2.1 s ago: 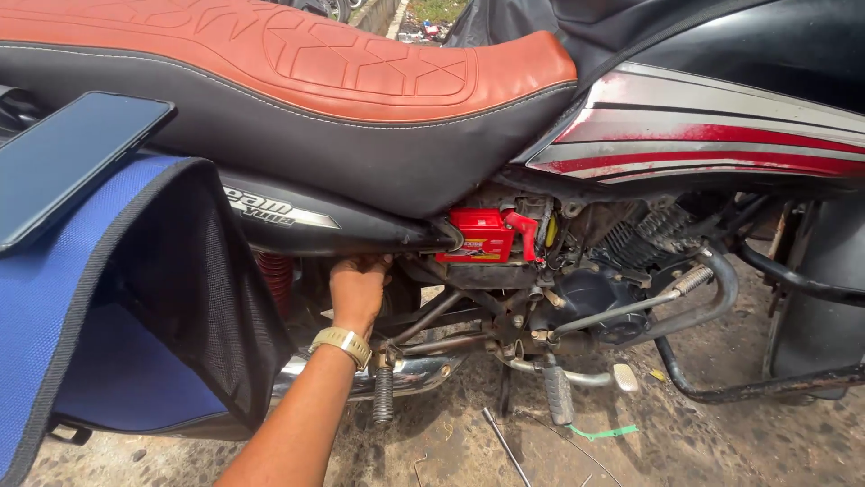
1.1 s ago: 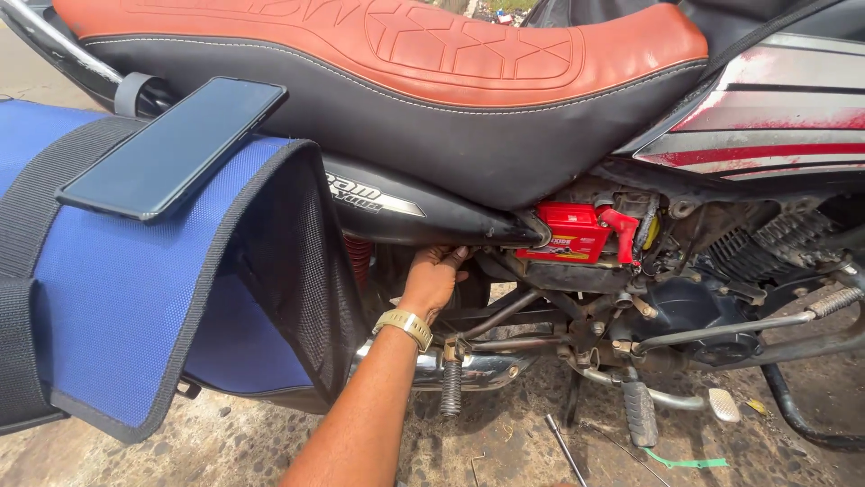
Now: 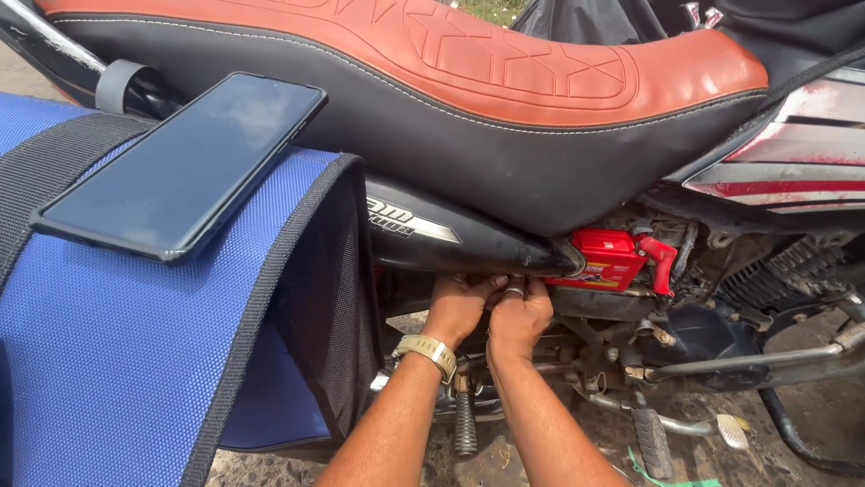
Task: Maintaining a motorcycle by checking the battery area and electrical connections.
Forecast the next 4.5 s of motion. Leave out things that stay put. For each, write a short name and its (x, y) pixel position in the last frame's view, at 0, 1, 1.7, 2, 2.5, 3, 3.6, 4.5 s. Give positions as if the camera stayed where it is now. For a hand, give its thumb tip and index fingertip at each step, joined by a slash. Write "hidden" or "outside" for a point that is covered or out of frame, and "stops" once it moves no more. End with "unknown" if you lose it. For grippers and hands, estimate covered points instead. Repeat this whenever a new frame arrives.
screwdriver with orange and black handle: hidden hidden hidden hidden outside outside (709, 313) (697, 306)
right hand: (519, 269)/(508, 263) (660, 257)/(667, 227) (643, 277)/(655, 239) (632, 289)/(644, 261) outside unknown

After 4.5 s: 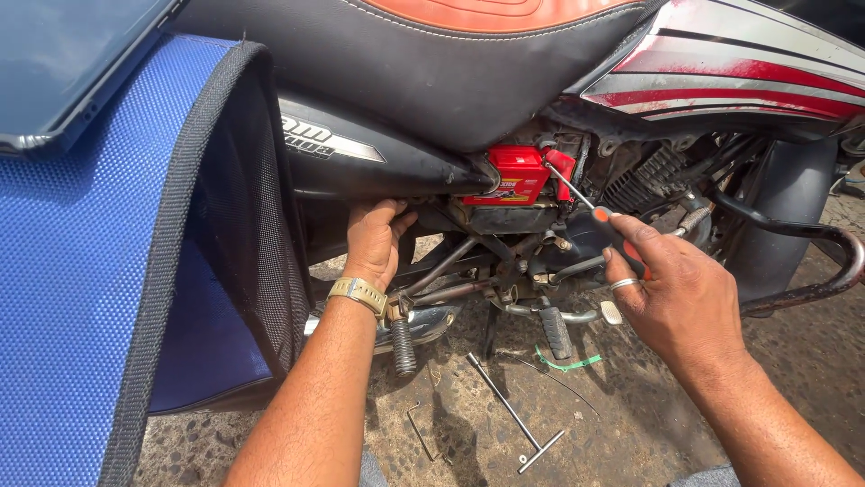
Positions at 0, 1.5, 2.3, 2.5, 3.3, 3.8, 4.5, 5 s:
screwdriver with orange and black handle: (601, 214) (566, 196) (511, 372) (508, 389) (483, 452) stops
flat metal battery bracket: (419, 433) (419, 433) (419, 433) (419, 433) (419, 433) (450, 409) (484, 382) (551, 251)
left hand: (399, 201)/(398, 189) (428, 204)/(417, 180) (457, 243)/(446, 234) (509, 252)/(512, 232) (571, 238)/(581, 195) (499, 275)/(486, 261) (473, 267)/(468, 266) (487, 251)/(498, 260)
right hand: (603, 256)/(610, 212) (579, 244)/(574, 210) (543, 387)/(513, 359) (516, 429)/(492, 419) (541, 454)/(537, 449) unknown

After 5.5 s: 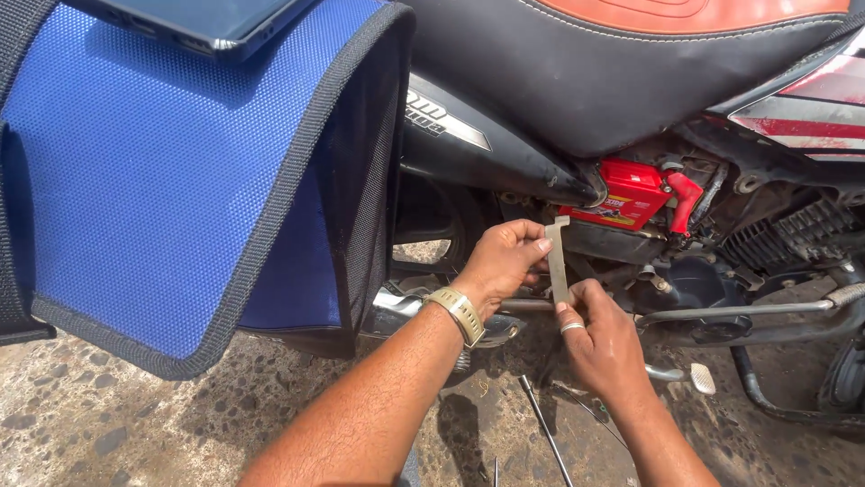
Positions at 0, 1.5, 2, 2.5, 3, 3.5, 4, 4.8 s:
flat metal battery bracket: (558, 266) (545, 231) (545, 225) (579, 226) (573, 229) (591, 271) (583, 371) (602, 298)
black Dream Yuga side panel: (476, 149) (476, 149) (476, 149) (476, 149) (476, 149) (474, 146) (480, 148) (494, 163)
left hand: (556, 245)/(559, 246) (541, 228)/(546, 191) (541, 224)/(547, 194) (546, 227)/(534, 199) (559, 235)/(551, 224) (558, 214)/(540, 211) (531, 193)/(514, 203) (486, 199)/(512, 198)
right hand: (557, 311)/(568, 306) (549, 250)/(562, 250) (545, 257)/(554, 249) (618, 245)/(615, 234) (597, 247)/(599, 236) (613, 305)/(617, 295) (602, 386)/(609, 382) (606, 332)/(606, 321)

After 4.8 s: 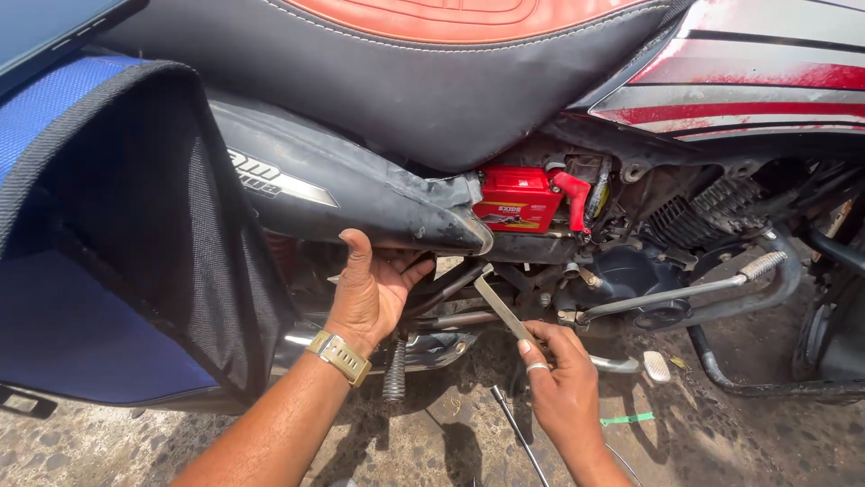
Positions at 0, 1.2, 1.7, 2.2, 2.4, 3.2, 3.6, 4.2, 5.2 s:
flat metal battery bracket: (506, 313) (521, 297) (532, 296) (494, 320) (501, 337) (538, 278) (529, 268) (528, 271) (535, 253)
black Dream Yuga side panel: (324, 206) (367, 196) (363, 199) (355, 199) stops
left hand: (351, 237)/(403, 224) (369, 231)/(420, 205) (433, 256)/(438, 246) (489, 306)/(493, 307) (470, 295)/(472, 298) (487, 279)/(484, 274) (481, 281)/(478, 282) (472, 273)/(470, 275) (477, 256)/(475, 260)
right hand: (524, 344)/(526, 331) (491, 303)/(523, 268) (533, 295)/(546, 285) (508, 321)/(523, 263) (528, 291)/(536, 244) (567, 269)/(572, 254) (553, 258)/(560, 254) (583, 246)/(583, 258) (573, 241)/(620, 214)

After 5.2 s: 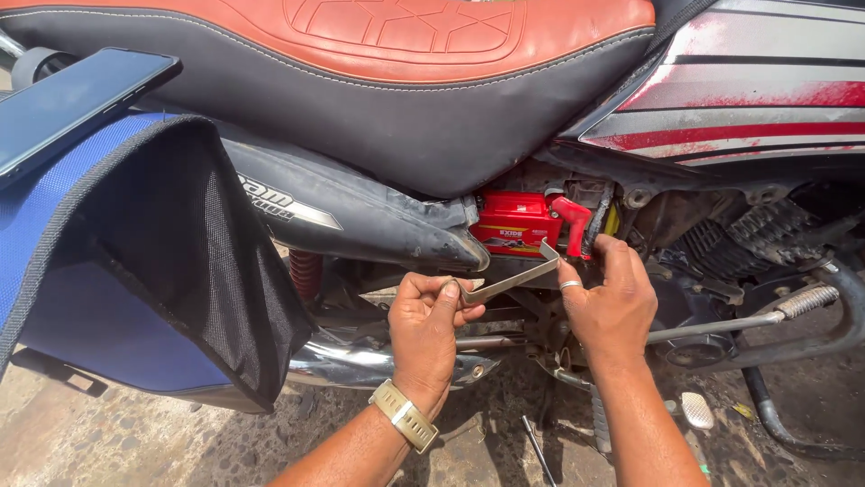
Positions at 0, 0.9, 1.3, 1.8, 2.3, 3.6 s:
flat metal battery bracket: (511, 283) (534, 280) (540, 280) (542, 277) (526, 257) (517, 252)
left hand: (451, 285)/(449, 288) (491, 297)/(489, 299) (502, 294)/(495, 298) (505, 295)/(497, 296) (470, 273)/(465, 270) (481, 251)/(481, 257)
right hand: (554, 272)/(600, 246) (561, 270)/(581, 246) (555, 270)/(574, 243) (537, 287)/(574, 242) (528, 263)/(599, 228) (532, 257)/(574, 256)

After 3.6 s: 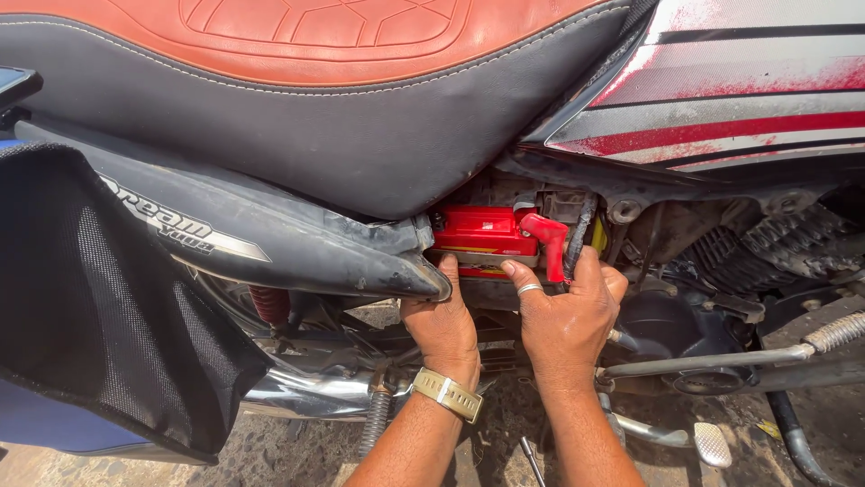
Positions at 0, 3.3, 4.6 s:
steel T-handle socket wrench: (534, 464) (534, 464) outside
left hand: (449, 259)/(451, 265) (436, 376)/(434, 343) (451, 482)/(476, 422)
right hand: (505, 266)/(554, 265) outside outside

